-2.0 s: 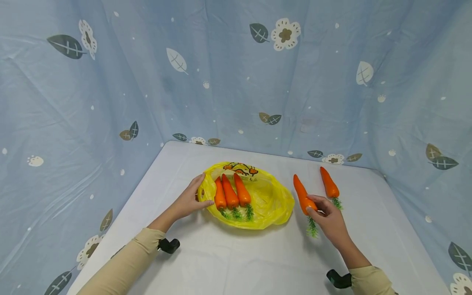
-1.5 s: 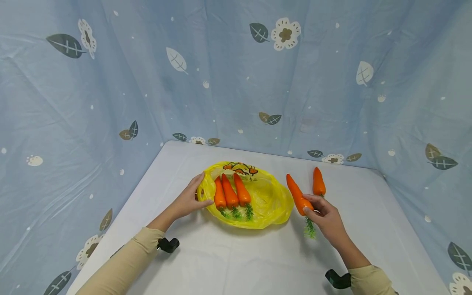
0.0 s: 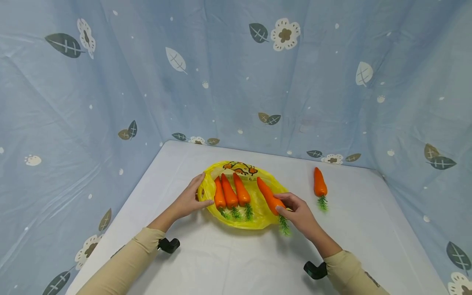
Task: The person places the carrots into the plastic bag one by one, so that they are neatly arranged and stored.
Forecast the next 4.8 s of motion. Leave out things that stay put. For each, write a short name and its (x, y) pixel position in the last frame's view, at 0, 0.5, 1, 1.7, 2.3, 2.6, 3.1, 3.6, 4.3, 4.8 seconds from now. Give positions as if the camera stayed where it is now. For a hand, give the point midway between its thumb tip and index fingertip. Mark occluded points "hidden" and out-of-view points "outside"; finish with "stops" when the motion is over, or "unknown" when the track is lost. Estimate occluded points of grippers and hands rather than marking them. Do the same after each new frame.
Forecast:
orange toy carrot with green leaves: (269, 197) (258, 194) (254, 190) (251, 192) stops
right hand: (273, 204) (259, 200) (253, 195) (250, 197) (247, 200) (246, 200) (247, 199) (248, 200) (252, 199) (261, 197)

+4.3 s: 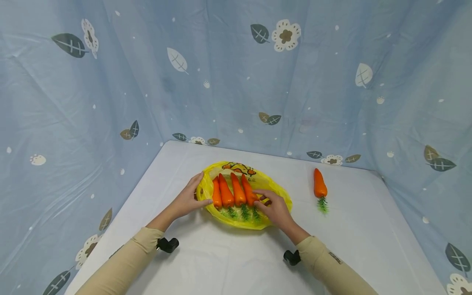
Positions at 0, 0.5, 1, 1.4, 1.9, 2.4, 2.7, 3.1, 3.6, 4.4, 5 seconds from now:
right hand: (252, 199) (261, 197) (272, 194) (281, 193) (292, 193) (301, 193) (306, 193) (315, 192) (320, 191) (321, 187) (318, 189)

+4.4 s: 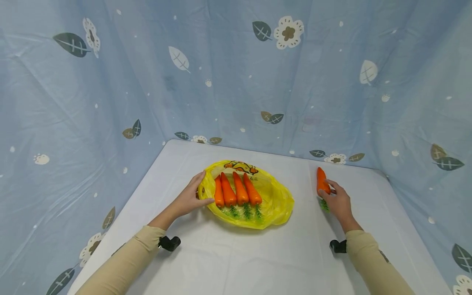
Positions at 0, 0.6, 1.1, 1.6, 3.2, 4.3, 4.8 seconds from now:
orange toy carrot with green leaves: (323, 183) (322, 183) (320, 188) (317, 193) (315, 199) (311, 196) (306, 197)
right hand: (324, 186) (321, 188) (318, 194) (315, 200) (315, 204) (313, 203) (309, 205)

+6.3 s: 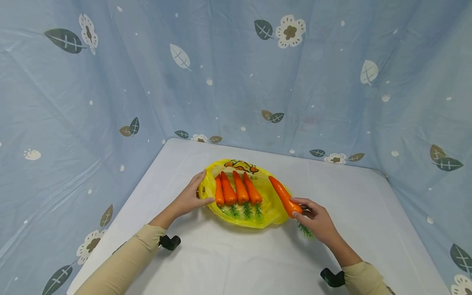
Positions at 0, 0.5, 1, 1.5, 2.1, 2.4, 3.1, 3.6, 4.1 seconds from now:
orange toy carrot with green leaves: (285, 197) (273, 196) (267, 192) (264, 190) (262, 193) stops
right hand: (290, 208) (276, 205) (266, 200) (263, 196) (264, 197) (262, 199) (265, 199) (273, 202) (273, 213)

